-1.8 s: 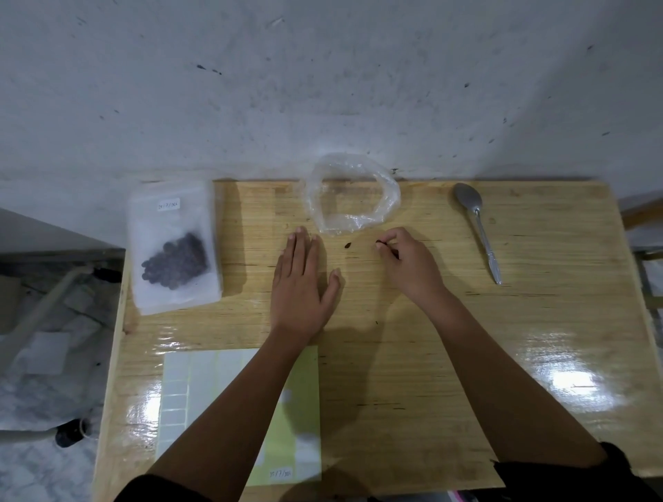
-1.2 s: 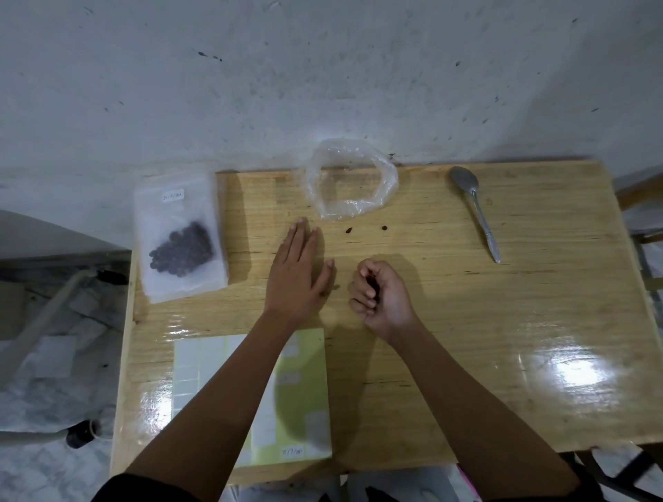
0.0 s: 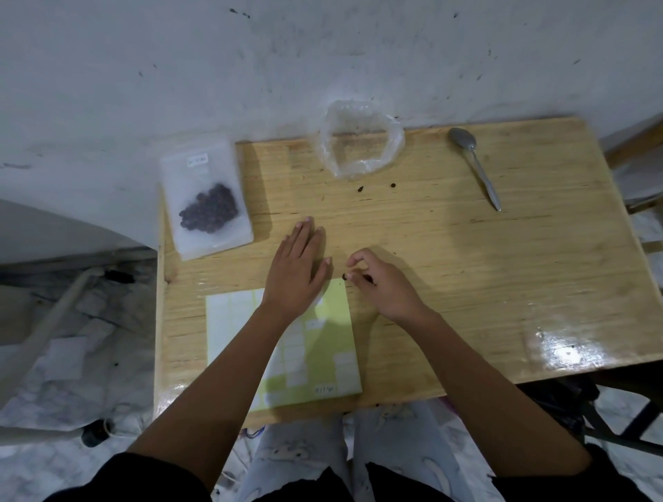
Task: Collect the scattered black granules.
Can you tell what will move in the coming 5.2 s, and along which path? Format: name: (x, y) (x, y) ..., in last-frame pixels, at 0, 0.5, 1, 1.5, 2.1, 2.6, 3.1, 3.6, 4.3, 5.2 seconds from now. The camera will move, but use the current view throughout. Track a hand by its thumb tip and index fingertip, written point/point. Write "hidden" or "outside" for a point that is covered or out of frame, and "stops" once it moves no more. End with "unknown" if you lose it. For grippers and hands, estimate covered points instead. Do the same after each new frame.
handful of black granules: (369, 278) (369, 282) (381, 279) (385, 247) (424, 188) (410, 192) (392, 230) (394, 205) (378, 197) (415, 261)
black granule: (345, 276) (345, 277) (361, 252) hidden hidden hidden hidden hidden hidden hidden
left hand: (328, 257)/(319, 227) (326, 261)/(317, 230) (327, 250)/(321, 234) (333, 218)/(328, 208) (341, 209)/(332, 190) (345, 206)/(333, 188) (338, 206)/(332, 190) (333, 211)/(328, 194) (334, 209)/(330, 194) (335, 227)/(331, 208)
right hand: (347, 272)/(348, 268) (345, 273)/(350, 271) (364, 251)/(364, 261) (370, 232)/(374, 237) (406, 179)/(403, 184) (392, 181)/(393, 184) (379, 219)/(377, 220) (375, 182)/(366, 199) (361, 186)/(362, 190) (402, 229)/(407, 254)

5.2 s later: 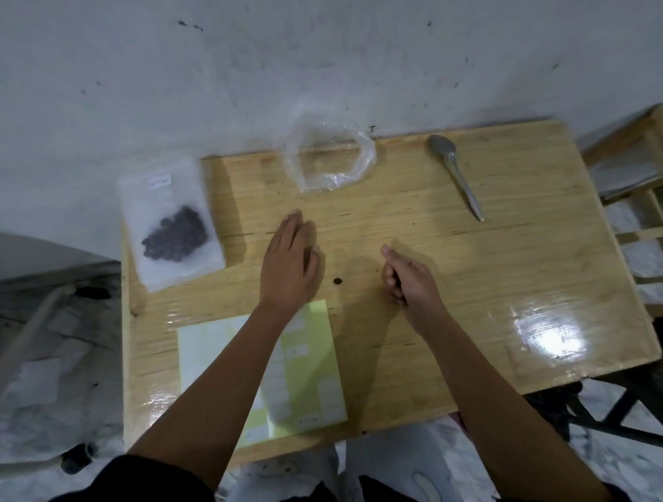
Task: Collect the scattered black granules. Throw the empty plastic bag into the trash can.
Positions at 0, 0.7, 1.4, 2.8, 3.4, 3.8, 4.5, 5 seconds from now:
clear plastic bag: (329, 153) (329, 153) (329, 153) (329, 153) (329, 153) (338, 166) (502, 192) outside
handful of black granules: (398, 282) (408, 260) (367, 308) (363, 286) (404, 219) (442, 192) (640, 289) outside
left hand: (313, 246)/(309, 224) (315, 253)/(310, 230) (305, 274)/(300, 250) (304, 280)/(299, 257) (299, 164)/(275, 133) (314, 143)/(302, 116) (476, 163)/(484, 132) outside
right hand: (383, 247)/(389, 275) (390, 250)/(390, 250) (354, 289)/(357, 300) (343, 273)/(340, 284) (384, 195)/(394, 209) (422, 173)/(419, 189) (628, 251)/(605, 253) outside

